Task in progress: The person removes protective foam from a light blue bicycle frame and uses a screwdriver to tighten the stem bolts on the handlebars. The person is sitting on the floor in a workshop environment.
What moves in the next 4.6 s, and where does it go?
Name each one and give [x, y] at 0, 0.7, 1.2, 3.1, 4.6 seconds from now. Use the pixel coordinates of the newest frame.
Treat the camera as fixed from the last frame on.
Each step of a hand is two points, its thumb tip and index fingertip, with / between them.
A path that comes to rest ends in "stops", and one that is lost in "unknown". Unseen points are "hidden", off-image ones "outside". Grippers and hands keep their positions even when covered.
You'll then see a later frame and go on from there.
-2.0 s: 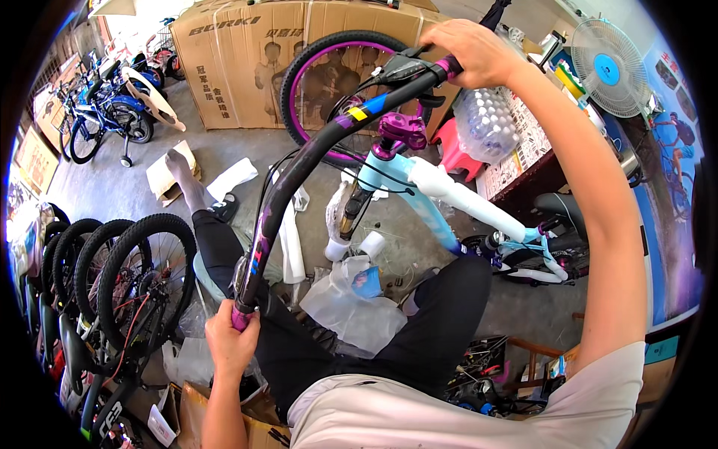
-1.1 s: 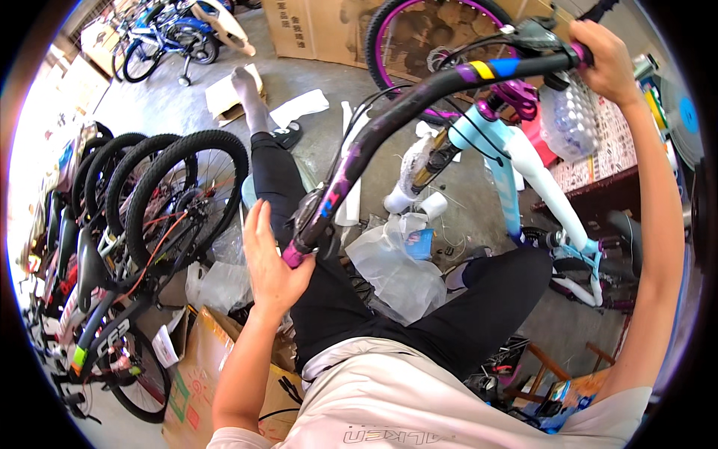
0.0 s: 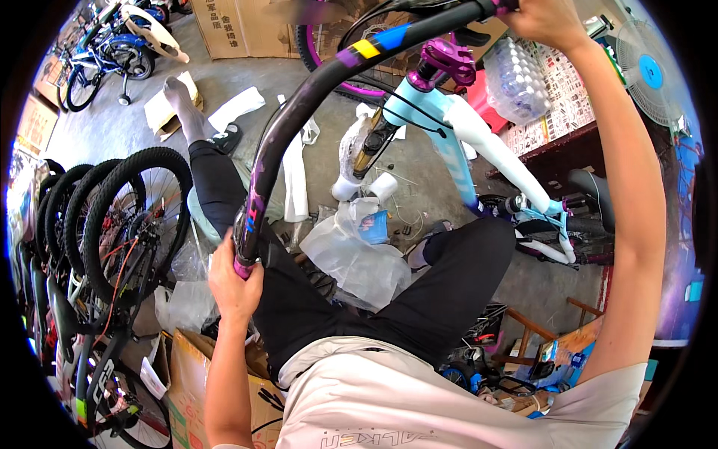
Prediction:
black handlebar with purple grips: [317, 83] [273, 80] [336, 175] [355, 198] [355, 198]
light blue bicycle frame: [477, 166] [477, 166] [489, 166] [526, 168] [519, 182]
left hand: [252, 264]/[231, 233] [254, 240]/[234, 210] [326, 227]/[324, 233] [501, 34]/[490, 24] [479, 48]/[455, 48]
right hand: [499, 1]/outside outside [488, 116]/[486, 123] [518, 182]/[506, 169] [536, 196]/[531, 193]

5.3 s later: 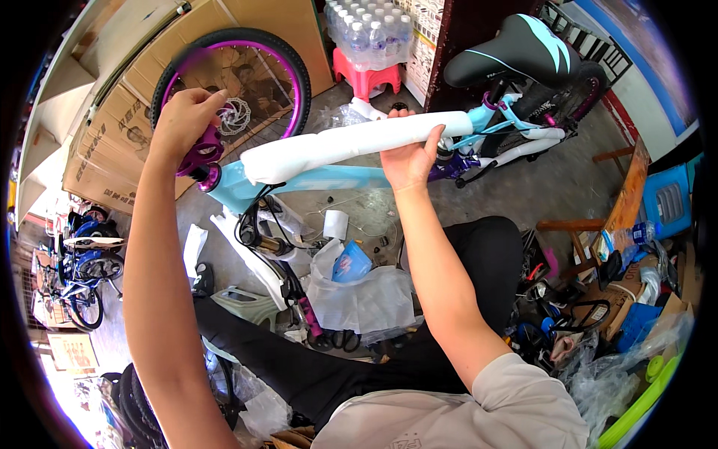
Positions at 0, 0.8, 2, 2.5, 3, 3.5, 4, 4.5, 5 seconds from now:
light blue bicycle frame: [359, 163] [356, 163] [351, 161] [342, 164] [335, 168] [324, 168] [333, 148] [342, 144] [379, 135]
long white foam sleeve: [357, 141] [358, 138] [345, 139] [348, 141] [348, 142] [341, 137] [353, 34] [339, 187] [339, 187]
left hand: [222, 94]/[215, 110] [223, 90]/[215, 105] [228, 91]/[217, 102] [229, 89]/[219, 103] [229, 89]/[221, 100] [230, 88]/[224, 98] [238, 85]/[232, 95] [214, 78]/[210, 94] [206, 82]/[199, 97]
right hand: [448, 128]/[413, 114] [422, 131]/[403, 137] [417, 143]/[406, 148] [357, 155]/[357, 159] [359, 150]/[359, 157] [366, 119]/[358, 136] [343, 77]/[355, 68] [382, 153]/[386, 120] [386, 205]/[391, 206]

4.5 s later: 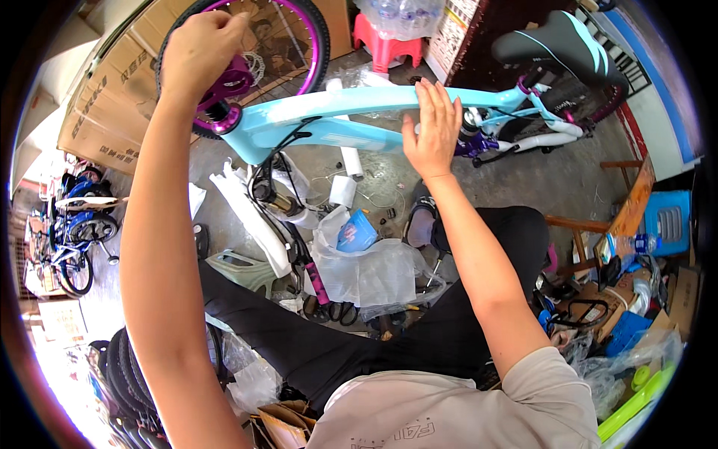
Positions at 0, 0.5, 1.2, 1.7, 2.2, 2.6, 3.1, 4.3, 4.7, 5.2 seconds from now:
light blue bicycle frame: [376, 103] [412, 101] [416, 101] [408, 101] [406, 102] [406, 99] [377, 100] [397, 102] [391, 105] [385, 116]
short white foam fork wrap: hidden hidden hidden hidden hidden hidden [302, 219] [324, 212] [312, 222] [304, 210]
left hand: [245, 15]/[235, 35] [235, 19]/[221, 38] [226, 25]/[215, 43] [229, 24]/[217, 43] [229, 25]/[218, 43] [231, 23]/[218, 42] [244, 16]/[226, 30] [242, 38]/[234, 57] [234, 53]/[226, 70] [202, 79]/[201, 93]
right hand: [412, 120]/[421, 87] [400, 176]/[404, 179] [401, 133]/[405, 123] [399, 129]/[406, 123] [414, 136]/[418, 132] [417, 133]/[421, 130] [422, 144]/[422, 148] [323, 231]/[322, 238] [305, 248]/[306, 247] [306, 230]/[307, 233]

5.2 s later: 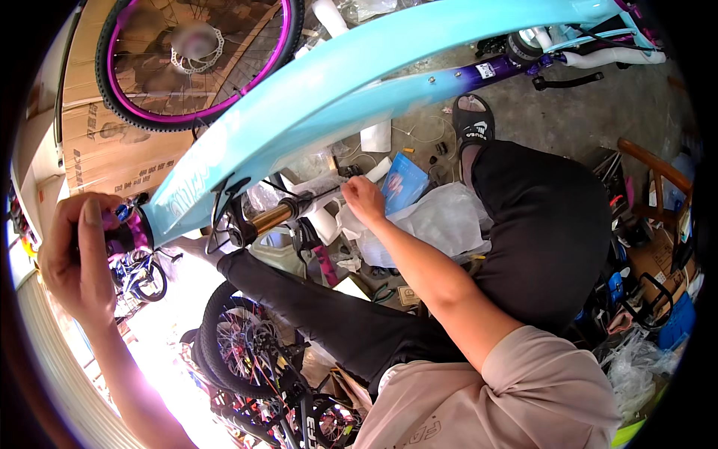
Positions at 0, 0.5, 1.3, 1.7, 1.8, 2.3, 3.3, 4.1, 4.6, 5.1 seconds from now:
light blue bicycle frame: [387, 51] [386, 50] [369, 56] [387, 47] [379, 52] [392, 50] [369, 59] [384, 57] [379, 60] [376, 60]
left hand: [85, 203]/[100, 205] [79, 184]/[96, 183] [79, 181]/[95, 180] [82, 184]/[100, 181] [80, 187]/[99, 185] [77, 193]/[98, 187] [71, 186]/[95, 180] [71, 183]/[95, 176] [68, 192]/[92, 184] unknown
right hand: [343, 189]/[346, 191] [331, 199]/[337, 190] [355, 185]/[358, 184] [355, 188]/[358, 179] [350, 187]/[353, 179] [340, 185]/[341, 188] [340, 186]/[340, 189] [344, 183]/[343, 185] [342, 186]/[342, 193] [346, 201]/[344, 203]

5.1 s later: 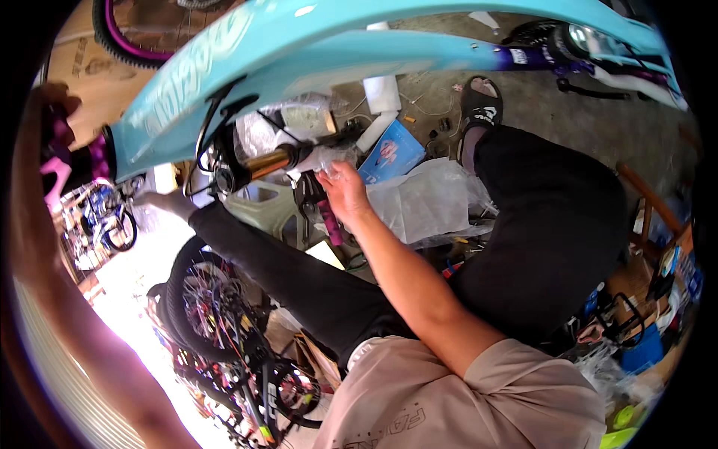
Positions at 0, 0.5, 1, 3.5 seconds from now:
light blue bicycle frame: [407, 18] [402, 19] [378, 26] [270, 70]
clear bubble wrap: [278, 127] [278, 127] [278, 127] [269, 252]
right hand: [334, 166]/[331, 168] [311, 157]/[313, 151] [316, 154]/[318, 159] [315, 314]/[288, 302]

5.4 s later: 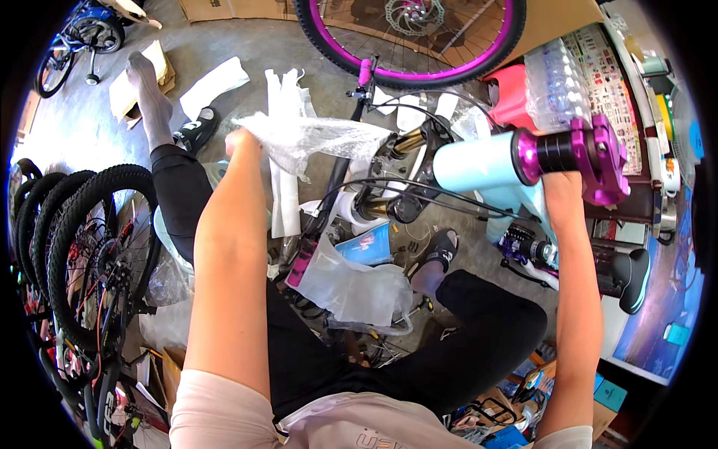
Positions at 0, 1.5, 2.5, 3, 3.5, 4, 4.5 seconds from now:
light blue bicycle frame: [527, 196] [512, 214] [513, 206] [521, 210] [521, 203] [517, 207] [511, 201]
left hand: [274, 122]/[275, 116] [417, 185]/[406, 165] [419, 179]/[412, 163] [416, 182]/[409, 161] [418, 177]/[410, 163] [412, 174]/[404, 163] [421, 175]/[403, 158]
right hand: [535, 152]/[531, 134] [401, 168]/[400, 167] [428, 155]/[418, 153] [425, 156]/[418, 159] [404, 179]/[401, 179] [400, 173]/[398, 170] [397, 182]/[397, 182]

